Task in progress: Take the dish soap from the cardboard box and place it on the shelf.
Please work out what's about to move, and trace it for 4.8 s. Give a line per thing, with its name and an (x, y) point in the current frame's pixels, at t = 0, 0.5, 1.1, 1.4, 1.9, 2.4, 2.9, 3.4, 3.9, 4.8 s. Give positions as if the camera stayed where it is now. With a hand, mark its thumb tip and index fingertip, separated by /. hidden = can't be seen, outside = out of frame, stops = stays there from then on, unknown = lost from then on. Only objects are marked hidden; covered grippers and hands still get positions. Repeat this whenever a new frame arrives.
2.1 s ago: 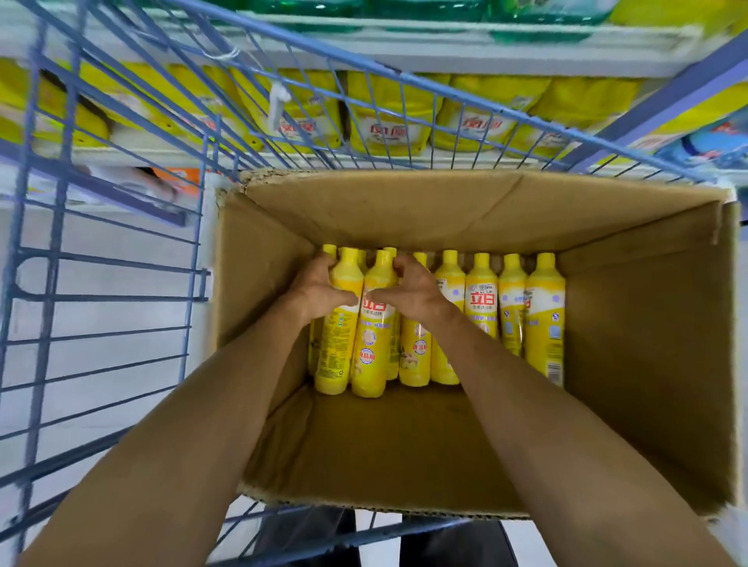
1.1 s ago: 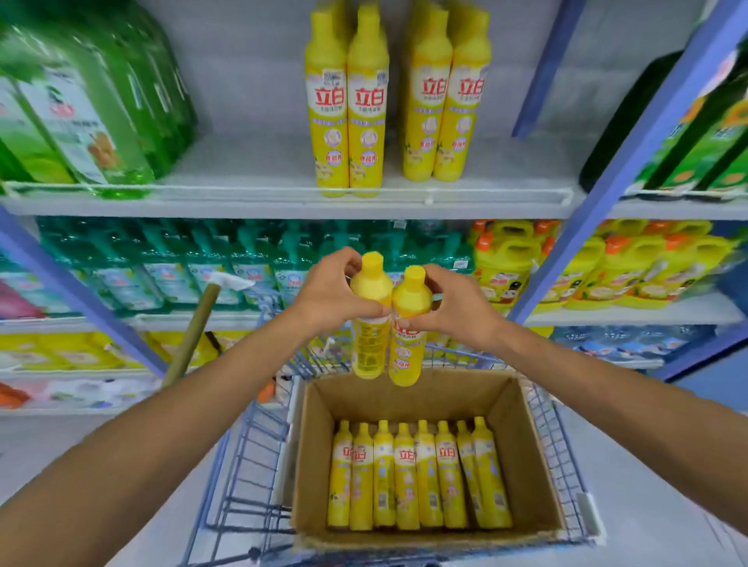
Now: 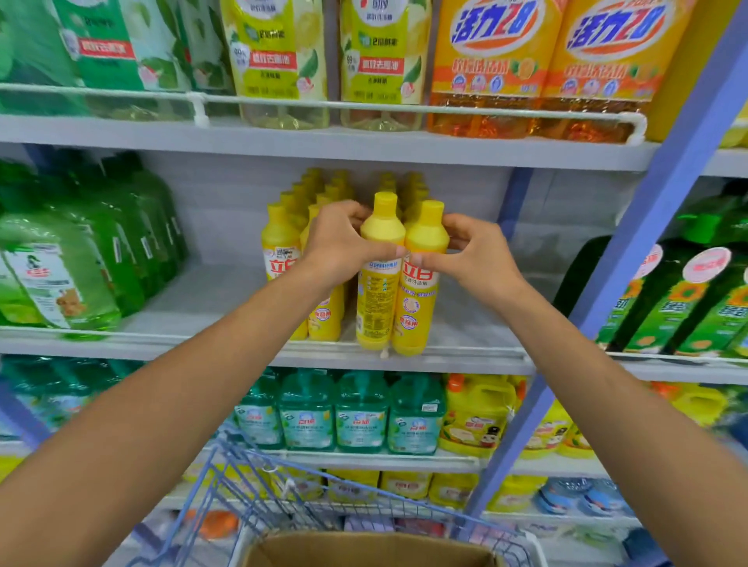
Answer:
left hand: (405, 252)/(378, 224) (404, 240)/(373, 220) (402, 267)/(376, 248) (400, 272)/(376, 251) (396, 275)/(378, 251) (403, 275)/(378, 253) (394, 293)/(381, 269) (404, 290)/(377, 268) (398, 296)/(369, 275) (394, 300)/(372, 281)
right hand: (413, 260)/(423, 228) (407, 250)/(420, 221) (412, 266)/(428, 239) (411, 262)/(428, 238) (411, 262)/(429, 240) (413, 262)/(431, 241) (414, 263)/(426, 246) (412, 273)/(433, 256) (405, 279)/(427, 259) (409, 284)/(426, 266)

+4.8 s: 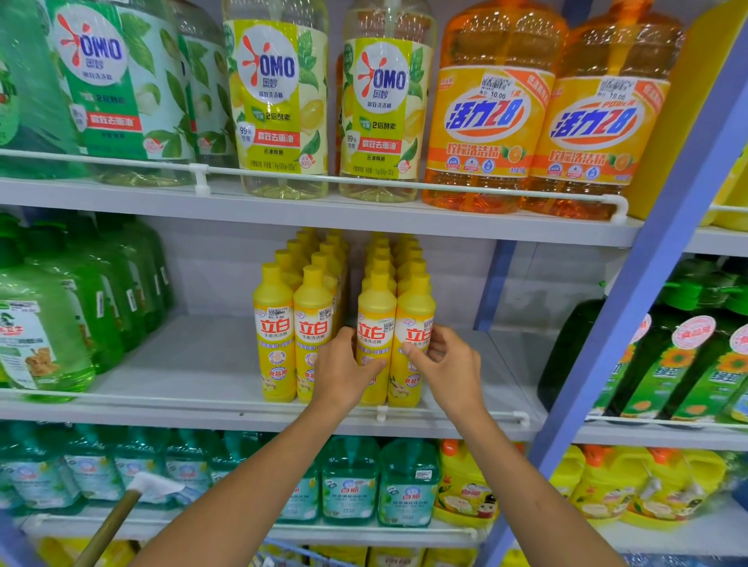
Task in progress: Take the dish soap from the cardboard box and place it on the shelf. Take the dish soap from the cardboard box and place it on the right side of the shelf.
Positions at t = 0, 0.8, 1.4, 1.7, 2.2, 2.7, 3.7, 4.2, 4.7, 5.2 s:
left hand: (387, 361)/(365, 340) (391, 359)/(364, 341) (392, 358)/(364, 343) (391, 358)/(364, 342) (392, 358)/(365, 341) (393, 406)/(376, 364) outside outside outside outside
right hand: (403, 346)/(420, 326) (400, 349)/(421, 332) (396, 351)/(423, 335) (395, 351)/(423, 336) (396, 348)/(421, 338) (413, 387)/(425, 362) outside outside outside outside

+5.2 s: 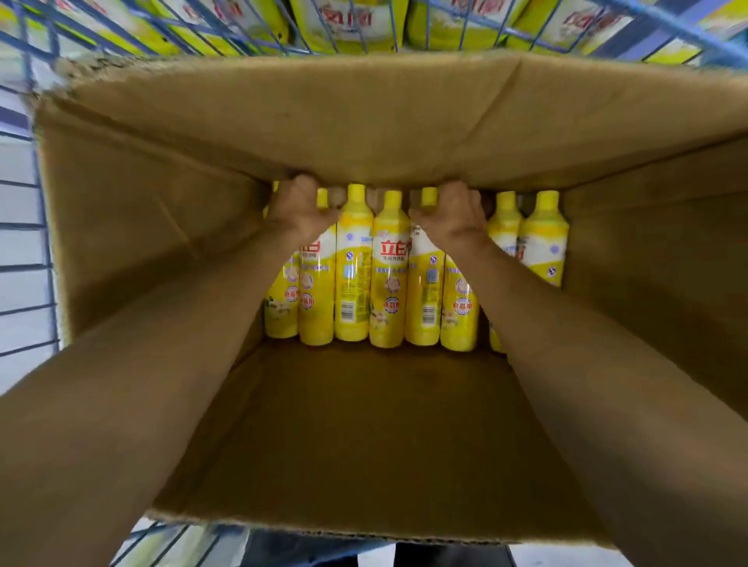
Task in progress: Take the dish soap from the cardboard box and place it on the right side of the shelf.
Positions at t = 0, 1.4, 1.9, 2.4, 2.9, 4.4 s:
yellow dish soap bottle: (317, 271) (291, 161) hidden hidden hidden hidden
yellow dish soap bottle: (424, 269) (634, 196) hidden hidden hidden hidden

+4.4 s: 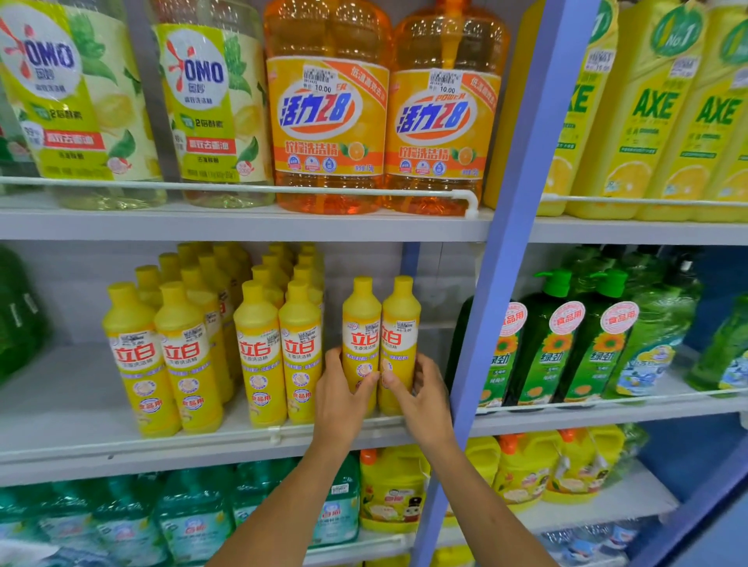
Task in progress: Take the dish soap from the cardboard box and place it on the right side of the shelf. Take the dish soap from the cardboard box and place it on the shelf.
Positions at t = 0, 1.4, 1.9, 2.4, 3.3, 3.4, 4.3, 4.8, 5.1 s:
yellow dish soap bottle: (361, 345) (352, 296) (349, 289) (348, 288) (349, 287) (349, 287) (352, 293) stops
yellow dish soap bottle: (399, 345) (380, 298) (377, 289) stops
left hand: (377, 371)/(350, 353) (362, 325)/(345, 320) (359, 321)/(342, 315) (358, 319)/(341, 311) (359, 319)/(342, 313) (359, 319)/(343, 315) (370, 407)/(358, 377) (207, 545)/(199, 462) outside/(91, 551)
right hand: (388, 370)/(406, 354) (368, 330)/(383, 321) (367, 321)/(379, 312) (364, 320)/(375, 312) (365, 323)/(377, 312) (364, 321)/(377, 312) (388, 380)/(404, 355) (246, 537)/(287, 440) outside/(183, 512)

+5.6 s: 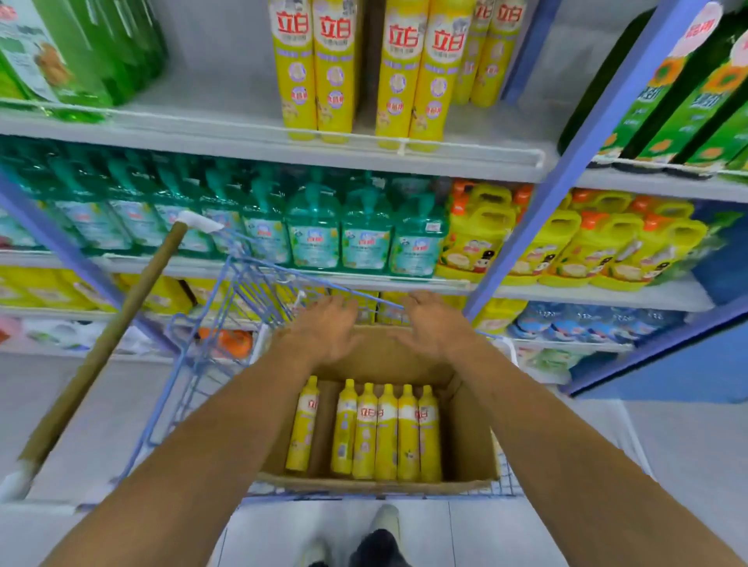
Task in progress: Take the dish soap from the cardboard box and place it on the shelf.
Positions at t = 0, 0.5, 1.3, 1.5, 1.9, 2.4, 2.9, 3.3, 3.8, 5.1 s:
yellow dish soap bottle: (345, 428) (345, 428) (346, 420) (346, 421) (343, 425) (352, 407) (367, 297) (430, 137) outside (527, 27)
yellow dish soap bottle: (387, 433) (387, 433) (386, 427) (386, 427) (382, 429) (378, 401) (400, 293) (485, 125) outside (569, 28)
left hand: (363, 332)/(351, 303) (371, 384)/(358, 370) (356, 399)/(346, 386) (354, 406)/(345, 394) (355, 415)/(339, 397) (364, 407)/(353, 381) (382, 298)/(374, 257) (447, 148)/(433, 87) (550, 16)/outside (507, 90)/(482, 49)
right hand: (391, 328)/(404, 297) (399, 380)/(410, 371) (378, 405)/(391, 392) (376, 408)/(391, 391) (368, 415)/(381, 399) (369, 399)/(383, 377) (396, 284)/(418, 254) (470, 135)/(497, 92) (566, 4)/outside (526, 78)/(546, 60)

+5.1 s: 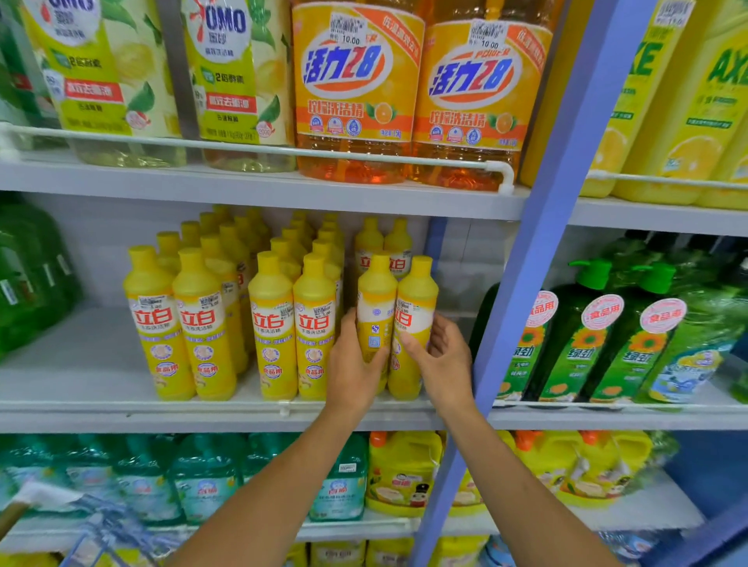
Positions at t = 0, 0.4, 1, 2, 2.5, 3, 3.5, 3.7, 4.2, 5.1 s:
yellow dish soap bottle: (375, 323) (379, 320) (381, 318) (377, 309) (374, 296) (372, 289) (371, 284) stops
yellow dish soap bottle: (413, 327) (415, 324) (416, 320) (411, 312) (407, 298) (403, 291) (401, 286) stops
left hand: (389, 346)/(360, 310) (392, 353)/(363, 323) (396, 353)/(369, 337) (389, 351)/(365, 340) (387, 334)/(364, 327) (377, 328)/(359, 320) (375, 320)/(358, 313) (375, 317)/(358, 311) (376, 317)/(359, 308) (388, 343)/(375, 332)
right hand: (403, 337)/(423, 316) (404, 346)/(428, 323) (402, 342)/(427, 321) (398, 339)/(419, 321) (394, 323)/(412, 309) (392, 316)/(405, 307) (387, 313)/(400, 306) (386, 313)/(400, 304) (386, 311)/(401, 301) (400, 314)/(415, 310)

